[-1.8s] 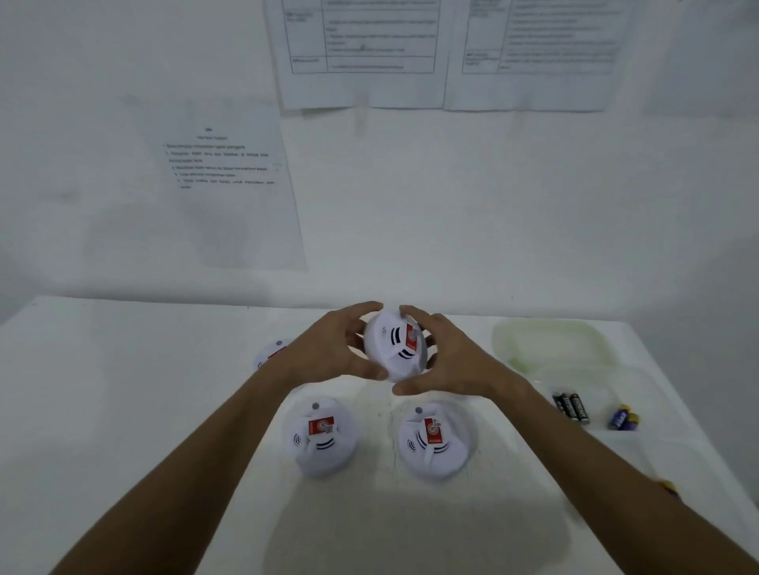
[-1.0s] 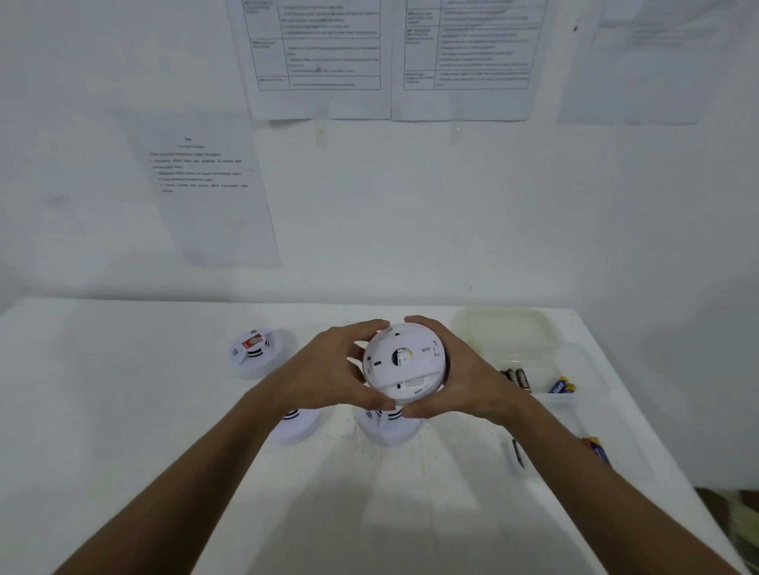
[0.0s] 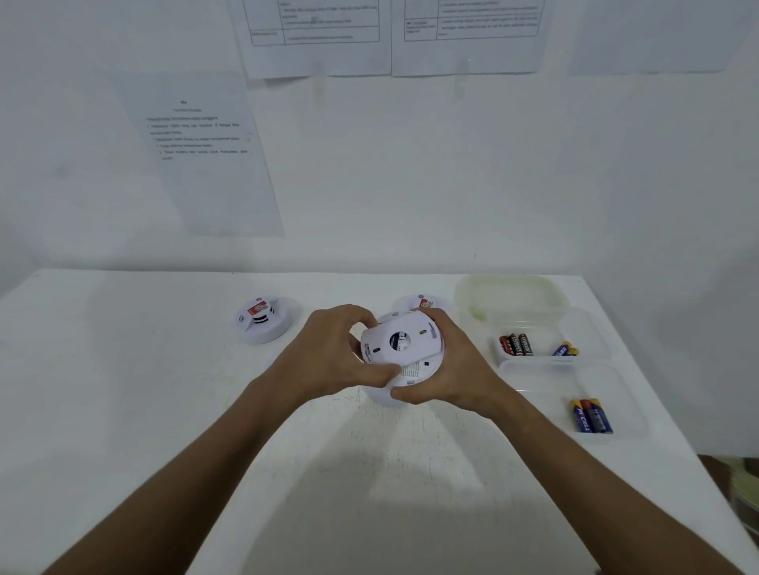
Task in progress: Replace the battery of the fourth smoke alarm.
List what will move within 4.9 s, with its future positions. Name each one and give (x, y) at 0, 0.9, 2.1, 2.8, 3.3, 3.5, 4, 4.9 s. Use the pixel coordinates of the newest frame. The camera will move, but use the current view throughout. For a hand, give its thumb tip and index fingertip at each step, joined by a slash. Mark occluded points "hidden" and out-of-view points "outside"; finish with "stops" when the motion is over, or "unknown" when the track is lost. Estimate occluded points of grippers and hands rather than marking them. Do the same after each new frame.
white round smoke alarm: (403, 350) (430, 399) (480, 374) (556, 353) (633, 333) (653, 329) (645, 333) (615, 331)
white mounting plate: (401, 340) (350, 441) (369, 438) stops
black AA battery: hidden (406, 397) (453, 372) (534, 351) (567, 293) (543, 323) hidden hidden
black AA battery: hidden (415, 401) (472, 375) (557, 351) (642, 327) (665, 321) (659, 326) (629, 324)
left hand: (398, 370)/(380, 329) (351, 476)/(325, 440) (454, 400)/(455, 361) (541, 370)/(539, 340) (553, 292)/(548, 281) (533, 311)/(529, 309) (531, 329)/(523, 335) (599, 334)/(602, 308)
right hand: (395, 390)/(403, 320) (426, 452)/(427, 369) (474, 425)/(470, 338) (548, 399)/(544, 324) (617, 376)/(627, 307) (643, 369)/(645, 304) (640, 374)/(638, 309) (608, 372)/(602, 305)

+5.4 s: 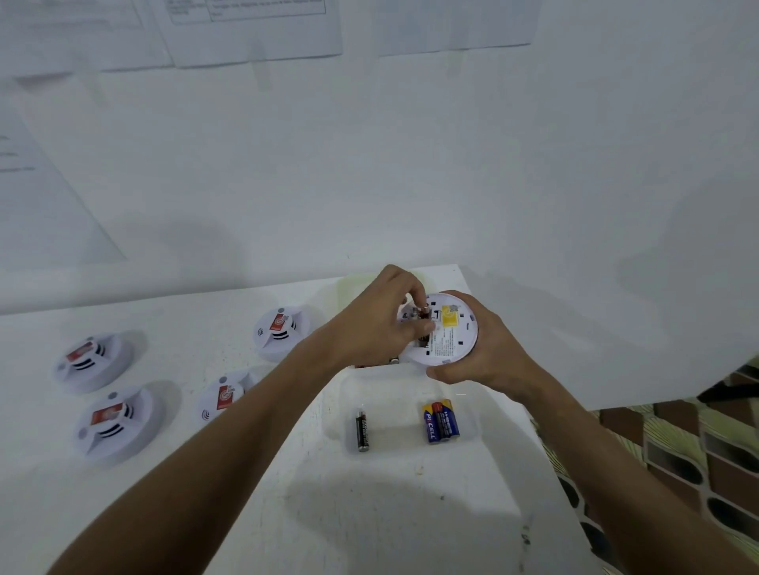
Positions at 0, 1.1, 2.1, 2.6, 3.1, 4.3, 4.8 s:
white round smoke alarm: (439, 330) (479, 329) (459, 395) (461, 403) (452, 389) (478, 375) (517, 397)
black AA battery: (423, 328) (416, 343) (400, 346) stops
black and silver AA battery: (362, 432) (362, 432) (362, 429) (363, 421) (399, 374) (448, 368) (487, 390)
left hand: (429, 320)/(422, 302) (434, 350)/(401, 349) (374, 437)/(362, 393) (371, 426)/(366, 404) (421, 382)/(412, 372) (435, 358)/(435, 361) (443, 427)/(431, 388)
right hand: (429, 373)/(429, 302) (469, 370)/(475, 303) (455, 452)/(449, 366) (457, 462)/(452, 372) (443, 446)/(440, 356) (473, 429)/(466, 344) (512, 452)/(511, 365)

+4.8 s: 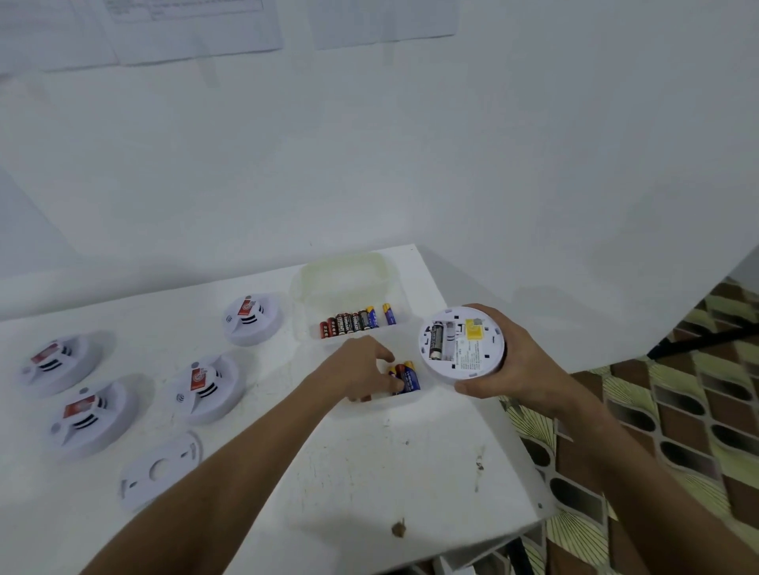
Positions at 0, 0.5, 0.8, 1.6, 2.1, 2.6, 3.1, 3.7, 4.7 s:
white round smoke alarm: (461, 343) (459, 347) (437, 340) (267, 361) (191, 385) (196, 396) (200, 403) (159, 405) (130, 396)
white mounting plate: (160, 469) (160, 469) (160, 469) (160, 469) (160, 469) (157, 470) (137, 476) (139, 405) (119, 393)
black and silver AA battery: (436, 340) (434, 344) (412, 337) (248, 370) (177, 399) (183, 402) (188, 412) hidden hidden
blue and red AA battery: (403, 377) (402, 371) (382, 312) (247, 367) (172, 393) (183, 401) (188, 410) hidden hidden
left hand: (405, 383)/(393, 353) (409, 365)/(403, 355) (381, 301)/(374, 292) (253, 413)/(250, 340) (174, 436)/(175, 372) (154, 495)/(138, 440) (145, 508)/(118, 497) (137, 441)/(129, 379) (99, 435)/(121, 382)
right hand: (459, 389)/(456, 317) (456, 392)/(451, 321) (434, 387)/(428, 314) (281, 413)/(250, 332) (210, 434)/(172, 362) (215, 447)/(181, 372) (221, 456)/(182, 381) (171, 461)/(137, 379) (139, 444)/(112, 366)

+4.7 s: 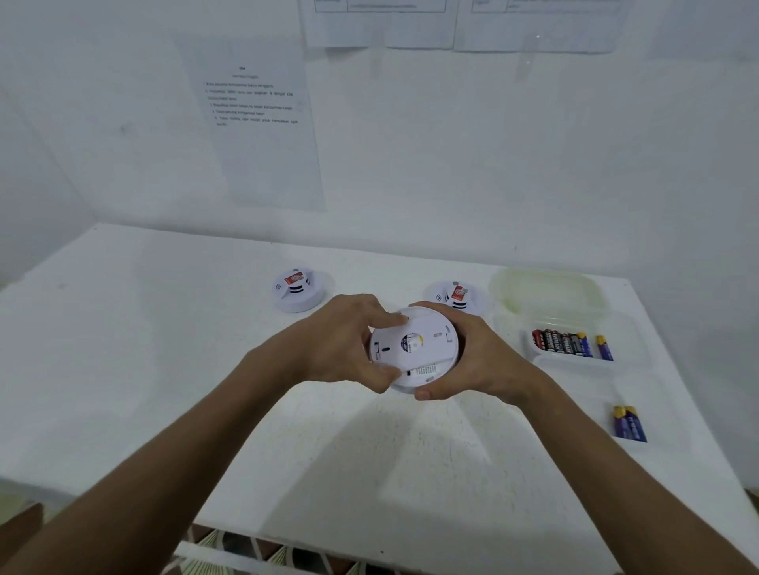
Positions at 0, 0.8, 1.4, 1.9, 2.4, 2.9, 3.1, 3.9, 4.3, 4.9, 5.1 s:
white round smoke alarm: (415, 347) (426, 340) (437, 333) (421, 322) (424, 321) (410, 326) (401, 324) (360, 311) (355, 309) (354, 298) (354, 296)
white mounting plate: (413, 343) (422, 336) (435, 330) (424, 317) hidden hidden hidden hidden hidden hidden hidden
left hand: (399, 373)/(407, 332) (430, 364)/(416, 319) (425, 360)/(431, 307) (395, 350)/(400, 295) (401, 349)/(397, 284) (407, 363)/(411, 287) (397, 362)/(404, 295) (348, 346)/(367, 282) (345, 340)/(364, 281) (342, 327)/(355, 273) (342, 326)/(357, 271)
right hand: (416, 392)/(404, 316) (423, 383)/(417, 308) (437, 379)/(428, 304) (418, 369)/(422, 291) (418, 363)/(423, 291) (412, 379)/(410, 296) (401, 375)/(401, 300) (359, 360)/(365, 282) (358, 358)/(366, 283) (363, 341)/(369, 273) (362, 339)/(368, 269)

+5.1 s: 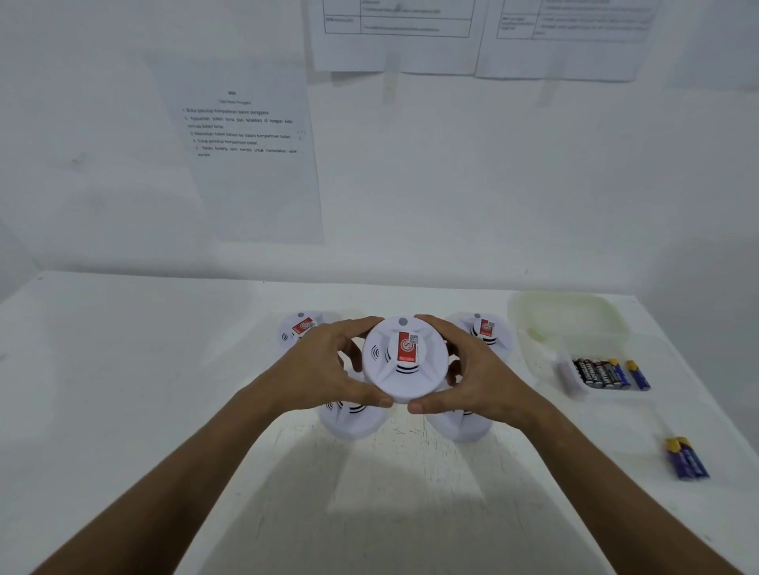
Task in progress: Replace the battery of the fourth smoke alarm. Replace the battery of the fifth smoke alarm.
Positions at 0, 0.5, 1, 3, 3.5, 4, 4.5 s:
white round smoke alarm: (404, 358) (403, 346) (405, 340) stops
white round smoke alarm: (484, 336) (484, 336) (484, 336) (484, 336) (484, 336) (484, 336) (503, 302)
left hand: (391, 394)/(399, 326) (392, 382)/(397, 316) (395, 375)/(399, 309) unknown
right hand: (411, 404)/(410, 322) (405, 389)/(408, 310) (407, 382)/(415, 303) (402, 366)/(407, 325) (477, 349)/(481, 295) (495, 366)/(493, 329) (505, 346)/(508, 264)

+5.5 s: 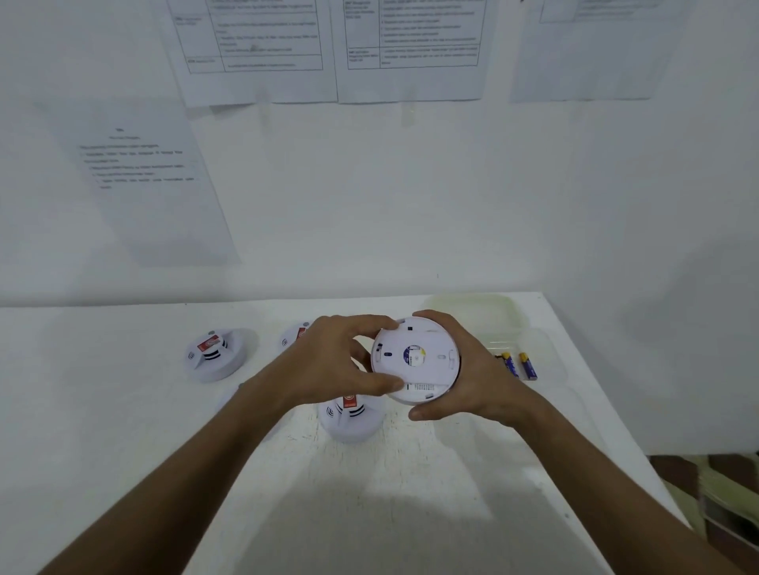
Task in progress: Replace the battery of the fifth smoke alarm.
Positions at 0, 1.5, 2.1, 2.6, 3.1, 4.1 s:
white round smoke alarm: (415, 359) (519, 437) (495, 416) (489, 413) (526, 385) (619, 378)
white mounting plate: (414, 354) (414, 476) stops
blue and yellow AA battery: hidden (490, 431) (467, 412) (461, 411) (498, 382) (515, 364)
left hand: (402, 385)/(399, 325) (413, 514)/(385, 482) (467, 435)/(481, 372) (461, 435)/(467, 390) (508, 404)/(506, 374) (516, 346)/(516, 356)
right hand: (414, 415)/(410, 323) (516, 506)/(510, 403) (490, 477)/(485, 374) (483, 467)/(476, 375) (519, 439)/(516, 355) (614, 426)/(620, 352)

